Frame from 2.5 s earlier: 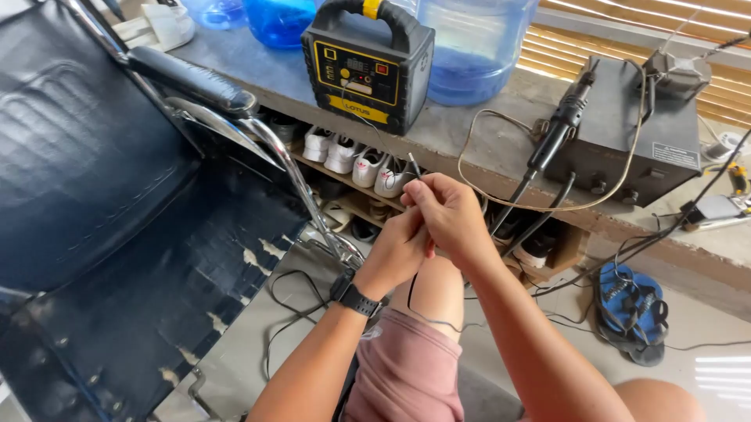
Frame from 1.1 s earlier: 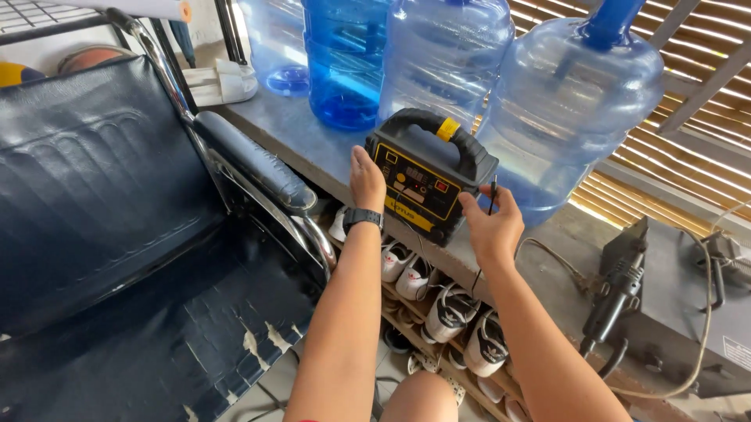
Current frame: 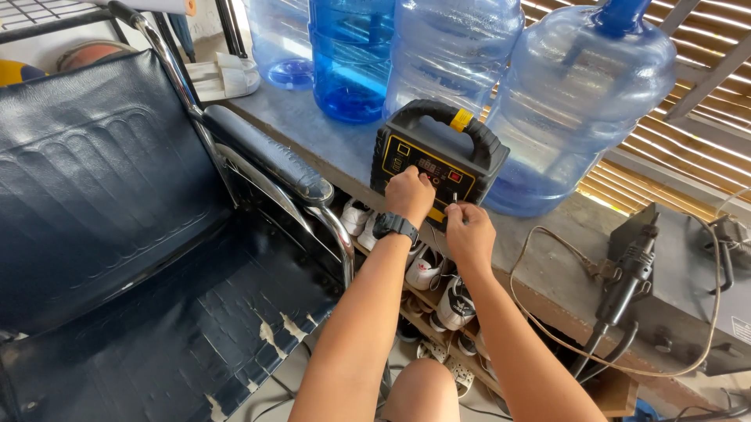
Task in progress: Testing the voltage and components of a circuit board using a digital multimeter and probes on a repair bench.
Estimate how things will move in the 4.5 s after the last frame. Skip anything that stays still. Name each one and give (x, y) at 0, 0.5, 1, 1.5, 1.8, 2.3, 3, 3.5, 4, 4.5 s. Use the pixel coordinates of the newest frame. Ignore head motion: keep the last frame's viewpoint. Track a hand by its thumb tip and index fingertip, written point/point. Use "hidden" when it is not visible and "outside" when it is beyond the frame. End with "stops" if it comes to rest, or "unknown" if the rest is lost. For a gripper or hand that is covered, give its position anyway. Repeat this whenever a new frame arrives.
thin black cable with barrel plug: (455, 203) (445, 206) (443, 220) (411, 205) (408, 190) (412, 184) (418, 177) (413, 188) (410, 190) (416, 189)
thin black cable with barrel plug: (422, 178) (408, 219) (433, 257) (437, 263) (510, 158) (498, 129) stops
left hand: (420, 175)/(418, 179) (404, 227)/(406, 216) (434, 231)/(444, 243) (404, 213)/(410, 234) (396, 198)/(404, 205) (408, 186)/(411, 185) (417, 177)/(416, 178) (416, 192)/(409, 182) stops
right hand: (455, 205)/(448, 211) (438, 210)/(434, 216) (434, 223)/(436, 227) (447, 256)/(438, 257) (515, 156)/(506, 159) (479, 132)/(485, 123) (466, 136)/(479, 123) stops

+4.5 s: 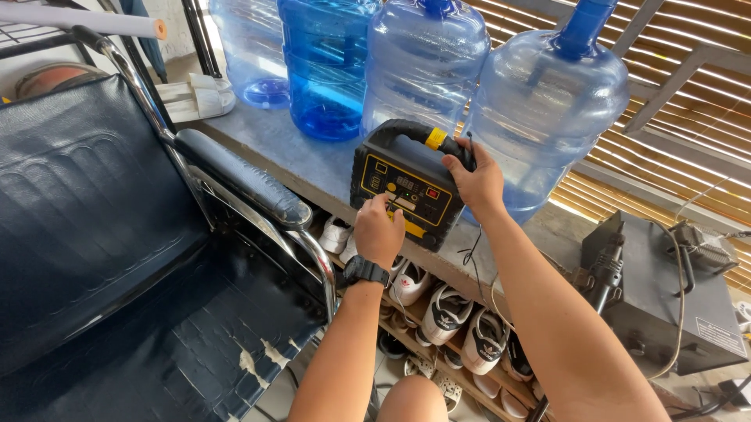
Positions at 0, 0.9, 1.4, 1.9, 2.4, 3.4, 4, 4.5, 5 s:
left hand: (395, 211)/(384, 198) (395, 202)/(390, 192) (396, 202)/(392, 195) (395, 200)/(391, 193) stops

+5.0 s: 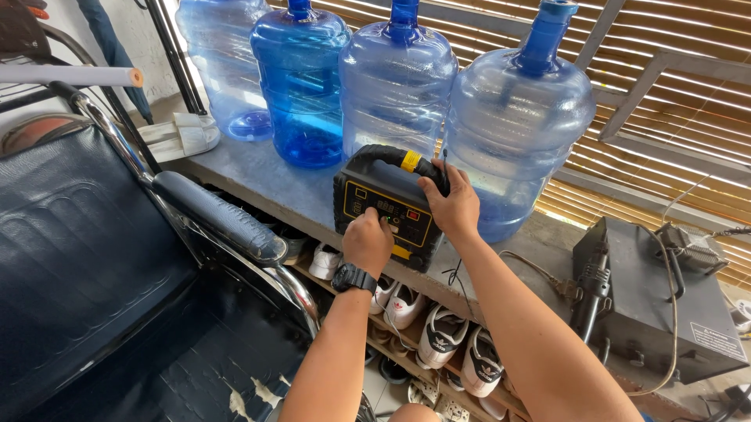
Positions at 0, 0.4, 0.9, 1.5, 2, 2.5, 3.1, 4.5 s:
thin black cable with barrel plug: (380, 220) (371, 225) (399, 269) (439, 333) (436, 336) (450, 370) (479, 300) (440, 193)
thin black cable with barrel plug: (444, 164) (444, 165) (465, 183) (462, 321) (478, 282) (447, 316) (381, 262) (376, 223)
left hand: (379, 219)/(375, 220) (368, 224)/(368, 232) (388, 335)/(403, 329) (453, 343)/(453, 343) (447, 345)/(432, 323) (439, 337)/(442, 331) (378, 269)/(377, 268) (376, 224)/(374, 224)
right hand: (421, 177)/(435, 159) (421, 178)/(436, 160) (466, 182)/(446, 184) (446, 368)/(452, 368) (461, 323)/(460, 327) (449, 354)/(434, 350) (467, 301)/(460, 309) (419, 192)/(440, 171)

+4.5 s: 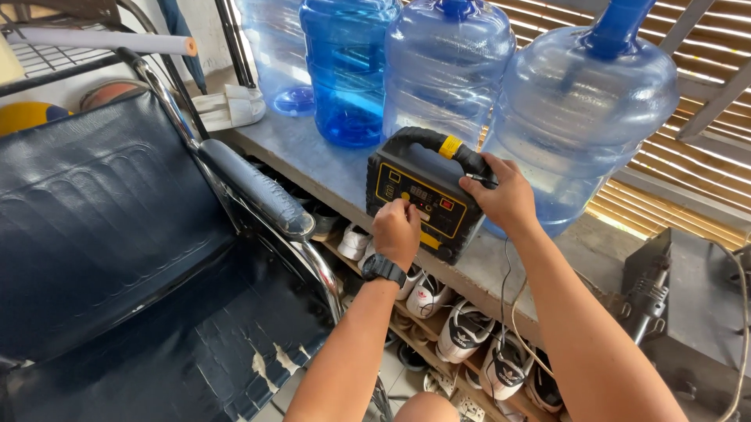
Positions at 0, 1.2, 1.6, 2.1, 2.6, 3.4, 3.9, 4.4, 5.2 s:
black and yellow Lotus power station: (427, 195) (428, 195) (429, 196) (430, 197) (448, 219) stops
thin black cable with barrel plug: (481, 179) (481, 186) (482, 184) (481, 185) (518, 237) outside outside outside outside
left hand: (410, 206)/(408, 206) (363, 190)/(356, 180) (365, 217)/(352, 200) (367, 215)/(354, 197) (366, 208)/(356, 197) outside outside outside outside
right hand: (458, 176)/(483, 156) (459, 181)/(485, 155) (460, 182)/(487, 155) (465, 180)/(492, 156) (501, 240)/(510, 219) outside outside outside outside

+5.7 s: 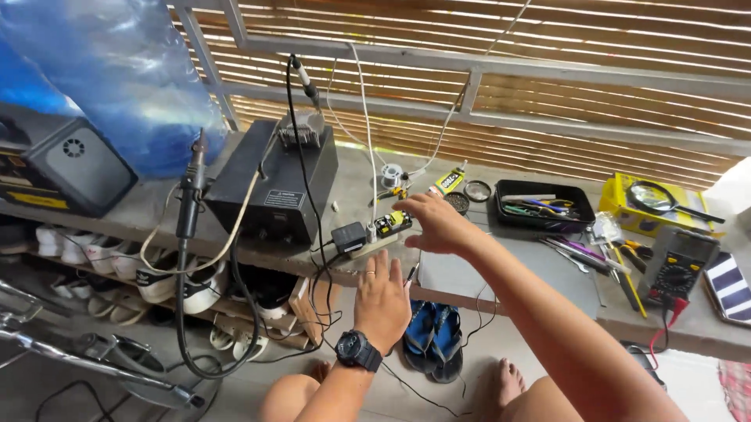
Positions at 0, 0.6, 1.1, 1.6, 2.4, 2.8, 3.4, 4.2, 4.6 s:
thin black cable with barrel plug: (411, 277) (412, 270) (412, 263) (392, 264) hidden hidden hidden hidden hidden
open power adapter with circuit board: (392, 222) (389, 223) (388, 220) (464, 251) (483, 262) (482, 260) (491, 249) (470, 251) (465, 253)
left hand: (405, 282)/(395, 258) (407, 276)/(398, 254) (408, 273)/(396, 253) (406, 271)/(411, 269) (474, 296)/(478, 294) (446, 270)/(449, 271) (470, 276)/(457, 270) (464, 250)/(482, 244) (451, 258)/(456, 261)
right hand: (406, 245)/(391, 208) (401, 239)/(379, 216) (399, 234)/(378, 216) (462, 272)/(463, 229) (490, 295)/(505, 245) (490, 296)/(507, 247) (487, 270)/(520, 236) (465, 284)/(499, 252) (468, 280)/(497, 253)

